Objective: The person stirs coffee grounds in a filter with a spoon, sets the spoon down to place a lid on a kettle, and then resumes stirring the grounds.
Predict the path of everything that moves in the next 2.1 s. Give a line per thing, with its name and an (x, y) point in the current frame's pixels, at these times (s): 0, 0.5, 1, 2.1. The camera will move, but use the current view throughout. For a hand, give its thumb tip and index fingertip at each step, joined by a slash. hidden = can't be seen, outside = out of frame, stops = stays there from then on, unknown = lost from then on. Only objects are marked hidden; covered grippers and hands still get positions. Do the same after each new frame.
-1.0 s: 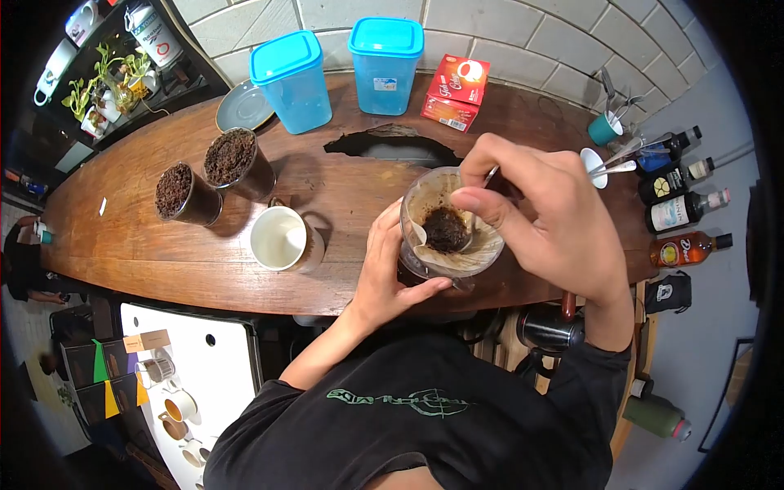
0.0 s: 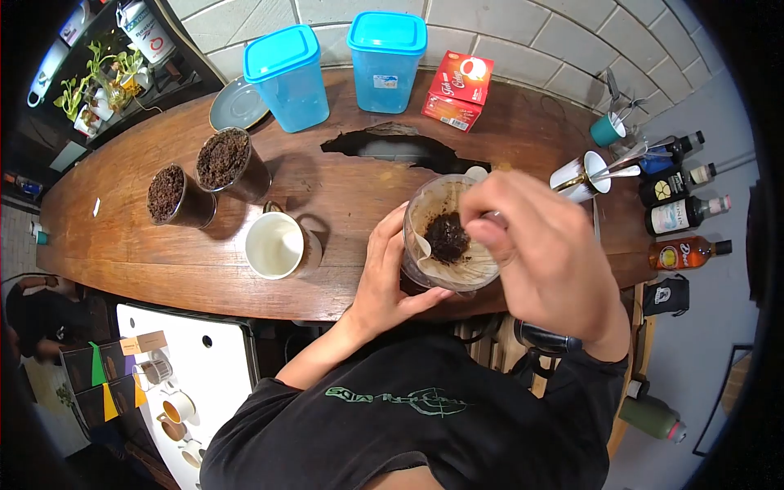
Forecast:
metal spoon: (488, 218) (488, 259) (481, 255) (476, 238)
right hand: (474, 219)/(486, 208) (500, 297)/(506, 255) (496, 273)/(505, 245) (511, 243)/(511, 236)

